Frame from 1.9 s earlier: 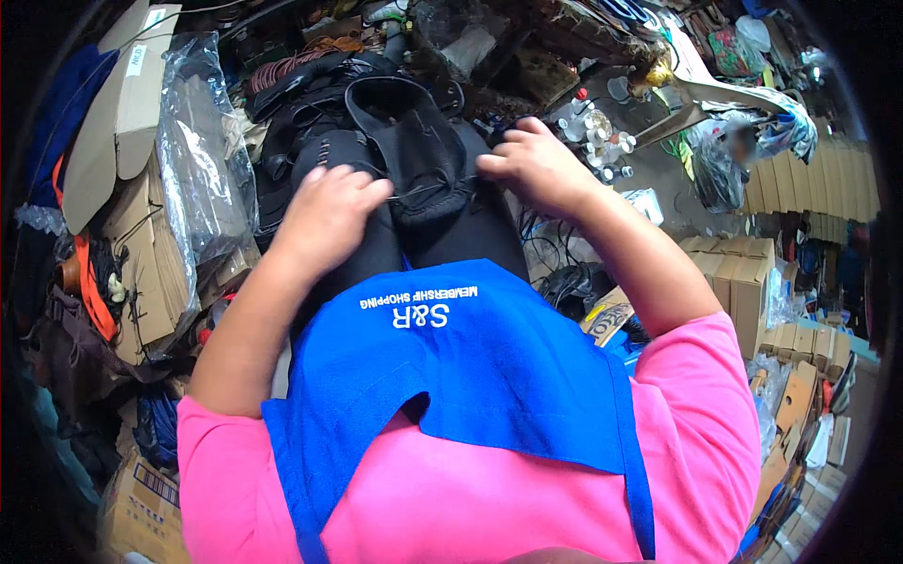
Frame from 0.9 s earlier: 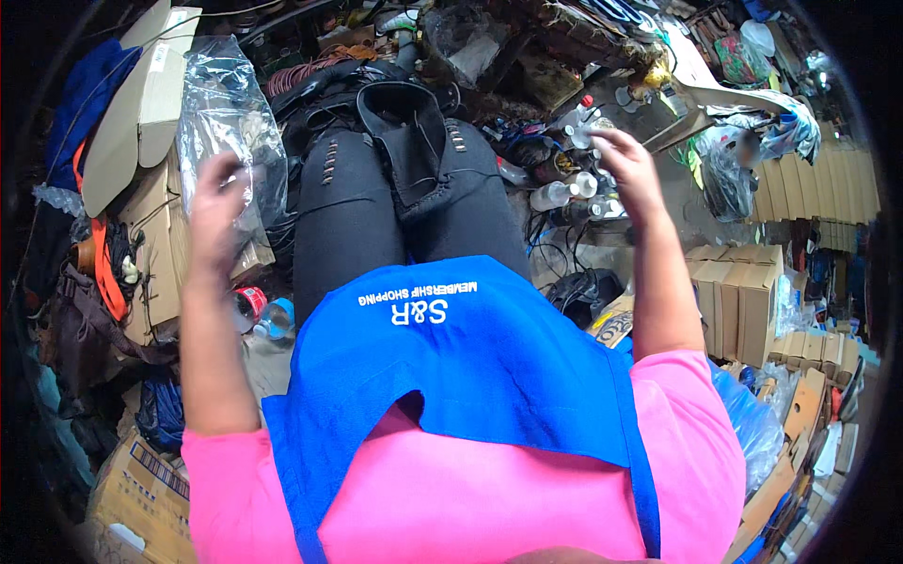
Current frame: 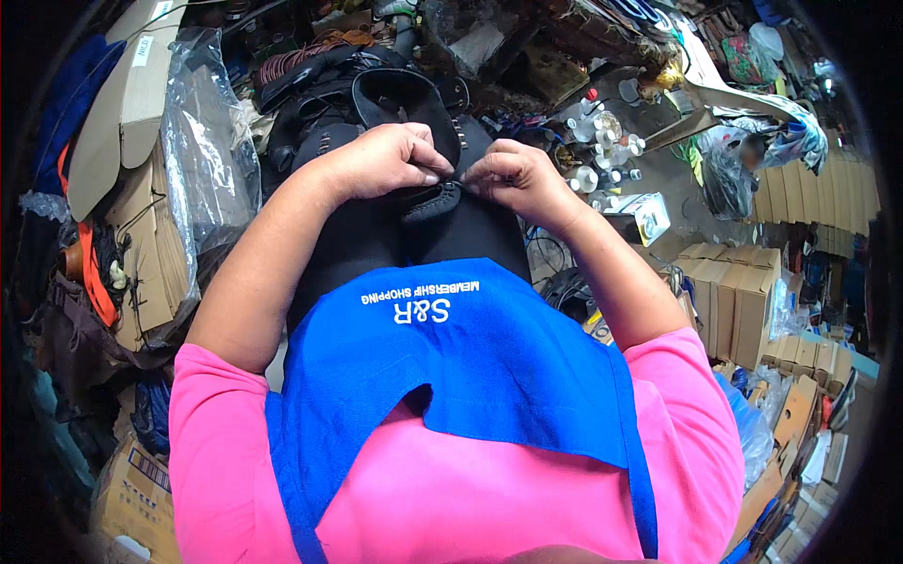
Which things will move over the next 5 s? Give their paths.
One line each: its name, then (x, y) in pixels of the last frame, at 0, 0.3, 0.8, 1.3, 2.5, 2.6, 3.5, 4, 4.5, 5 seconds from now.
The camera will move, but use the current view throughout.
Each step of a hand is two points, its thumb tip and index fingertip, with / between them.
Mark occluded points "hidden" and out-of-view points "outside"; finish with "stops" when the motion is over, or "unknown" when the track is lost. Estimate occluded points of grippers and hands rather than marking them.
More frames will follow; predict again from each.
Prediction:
black leather shoe: (413, 141) (414, 141) (411, 142) (413, 141) (411, 146) (409, 144) (419, 137) (428, 136) (437, 146) (439, 147)
black thread: (451, 185) (451, 186) (447, 172) (447, 162) (438, 182) (438, 180) (436, 180) (455, 185) (476, 191) (467, 193)
metal sewing needle: hidden hidden hidden hidden hidden hidden hidden hidden (511, 186) (477, 185)
left hand: (430, 186)/(448, 172) (421, 193)/(449, 178) (431, 176)/(442, 157) (431, 175)/(438, 156) (307, 100)/(295, 141) (302, 90)/(295, 135) (417, 218)/(413, 191) (457, 164)/(460, 145) (460, 172)/(460, 157) (453, 173)/(468, 167)
right hand: (479, 192)/(469, 181) (478, 193)/(469, 187) (490, 186)/(475, 183) (469, 187)/(464, 185) (529, 217)/(552, 225) (523, 222)/(539, 228) (450, 173)/(470, 166) (467, 190)/(494, 189) (530, 211)/(547, 220) (501, 197)/(488, 183)

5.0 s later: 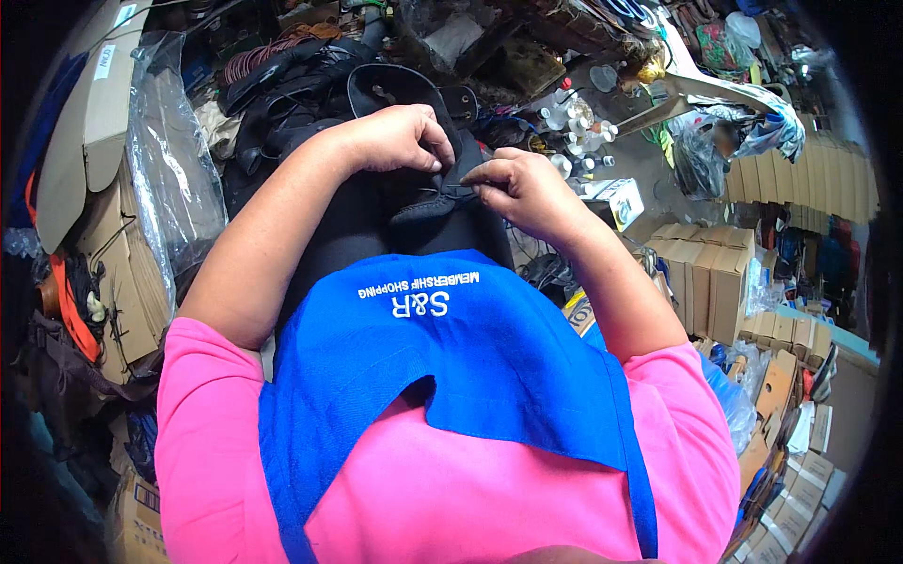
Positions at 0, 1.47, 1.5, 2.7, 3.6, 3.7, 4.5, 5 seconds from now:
black thread: (449, 193) (456, 192) (456, 192) (449, 190) (429, 191) (428, 192) (439, 190) (442, 193)
metal sewing needle: (459, 185) (469, 185) (469, 185) (458, 184) (441, 185) stops
metal sewing needle: hidden hidden hidden hidden (405, 201) (404, 190) (429, 185) (431, 189)
left hand: (433, 173)/(447, 165) (443, 171)/(459, 160) (443, 171)/(459, 159) (431, 183)/(455, 165) (378, 203)/(393, 194) (377, 195)/(390, 185) (403, 192)/(413, 186) (413, 195)/(421, 190)
right hand: (483, 196)/(469, 182) (489, 192)/(481, 181) (489, 192)/(481, 181) (481, 193)/(469, 182) (472, 221)/(451, 195) (475, 217)/(453, 192) (477, 195)/(454, 186) (475, 201)/(455, 188)

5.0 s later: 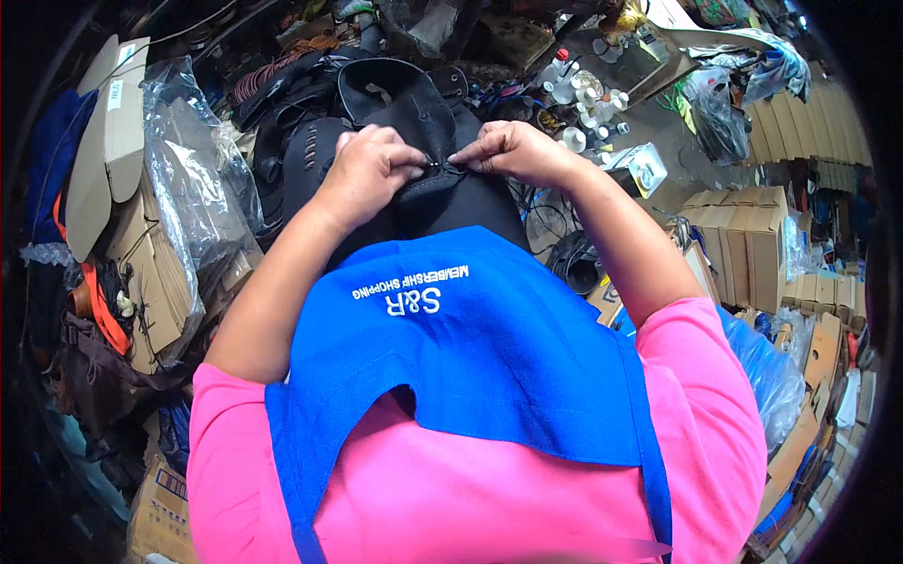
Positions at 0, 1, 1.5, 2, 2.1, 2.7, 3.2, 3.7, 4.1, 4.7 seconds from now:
black thread: (440, 168) (439, 172) (445, 166) (456, 160) (458, 158) (469, 157) (436, 170) (425, 167) (427, 163) (450, 157)
metal sewing needle: (444, 164) (427, 167) (418, 169) hidden hidden hidden hidden (317, 151) hidden hidden
metal sewing needle: (429, 165) (457, 158) (471, 155) hidden hidden hidden hidden (522, 77) hidden hidden
left hand: (412, 173)/(419, 167) (434, 174)/(429, 163) (398, 175)/(398, 169) (415, 170)/(417, 168) (416, 170)/(416, 169) (449, 168)/(424, 167) (393, 183)/(400, 178) (301, 143)/(306, 136) (128, 247)/(140, 250) (422, 157)/(430, 131)
right hand: (475, 172)/(453, 162) (455, 170)/(451, 164) (476, 172)/(481, 165) (500, 142)/(501, 132) (498, 138)/(502, 127) (499, 125)/(499, 115) (480, 161)/(466, 160) (551, 51)/(528, 57) (666, 124)/(660, 128) (476, 143)/(464, 139)

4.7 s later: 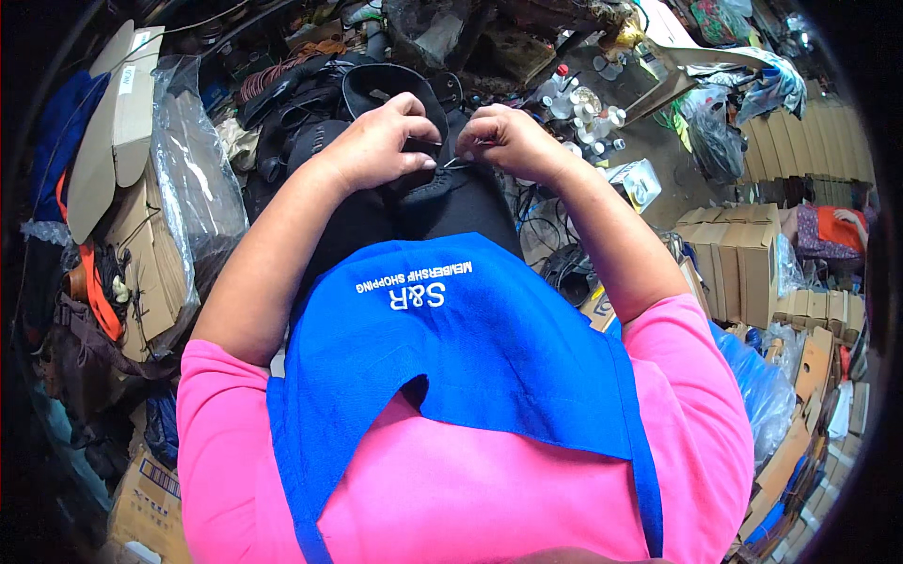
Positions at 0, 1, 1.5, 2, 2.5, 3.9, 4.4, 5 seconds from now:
black thread: (449, 165) (430, 170) (426, 174) (431, 171) (442, 172) (447, 167) stops
left hand: (421, 163)/(430, 138) (415, 178)/(436, 163) (415, 158)/(419, 124) (292, 131)/(291, 164) (277, 85)/(300, 110) (430, 150)/(440, 138) (431, 150)/(441, 141) (435, 150)/(447, 142)
right hand: (474, 152)/(463, 148) (457, 176)/(450, 174) (443, 174)/(440, 164) (524, 145)/(521, 152) (530, 190)/(522, 197) (486, 165)/(464, 153) (478, 161)/(461, 152) (478, 162)/(464, 153)

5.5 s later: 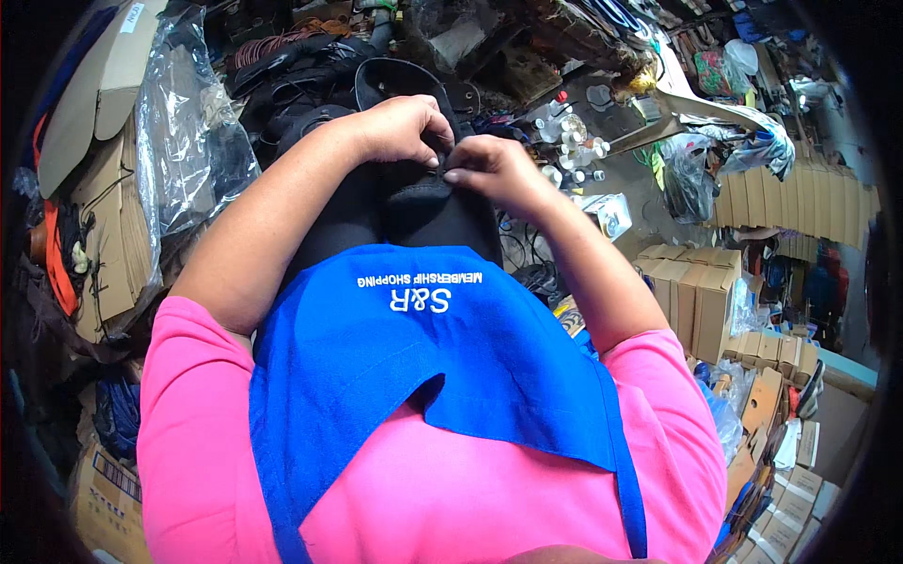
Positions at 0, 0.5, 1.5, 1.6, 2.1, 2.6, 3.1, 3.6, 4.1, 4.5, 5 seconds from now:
black thread: (437, 175) (433, 172) (433, 173) (432, 172) (430, 170) (429, 173) (434, 169) (455, 166) (429, 166) stops
metal sewing needle: hidden (412, 171) (423, 168) (422, 167) (418, 168) (441, 164) (463, 160) (489, 148) (516, 138) (536, 130) hidden
metal sewing needle: (446, 171) (439, 170) (441, 167) (441, 168) (440, 166) (425, 167) (410, 168) (372, 158) (326, 147) (284, 139) hidden
left hand: (425, 166)/(444, 147) (376, 175)/(394, 162) (401, 170)/(412, 162) (403, 167)/(413, 158) (403, 178)/(410, 162) (423, 181)/(420, 164) (391, 170)/(388, 164) (415, 169)/(418, 162) (400, 172)/(405, 168) (262, 147)/(265, 147) (116, 179)/(125, 169)
right hand: (452, 177)/(448, 169) (469, 196)/(449, 175) (466, 177)/(448, 168) (465, 176)/(447, 166) (455, 184)/(444, 164) (441, 169)/(447, 168) (462, 179)/(459, 163) (490, 150)/(495, 154) (459, 173)/(454, 168) (551, 132)/(545, 137) (638, 159)/(632, 157)

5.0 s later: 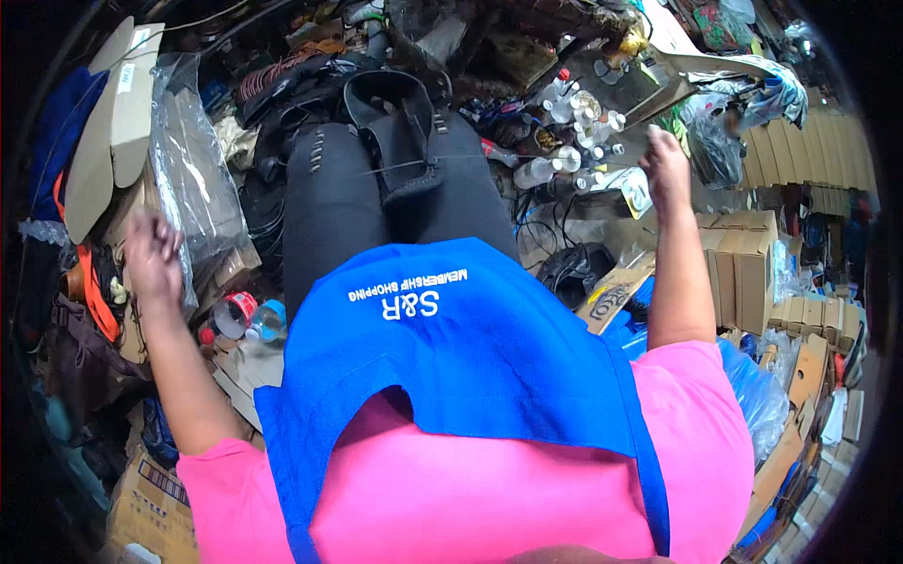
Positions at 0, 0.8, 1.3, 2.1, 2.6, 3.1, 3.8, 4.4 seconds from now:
black thread: (418, 162) (442, 167) (435, 163) (443, 166) (430, 161) (413, 171) (452, 175) (445, 174)
metal sewing needle: hidden hidden hidden hidden hidden hidden (476, 157) (455, 169)
left hand: (143, 218)/(150, 209) (425, 167)/(436, 151) (416, 172)/(432, 156) (327, 78)/(352, 110) (315, 134)/(311, 130) (411, 213)/(412, 191) (431, 157)/(432, 136) (423, 159)/(435, 149)
right hand: (645, 125)/(640, 124) (464, 169)/(452, 162) (469, 174)/(448, 167) (492, 172)/(508, 178) (526, 128)/(524, 105) (435, 169)/(456, 145) (496, 176)/(511, 186) (474, 172)/(461, 162)

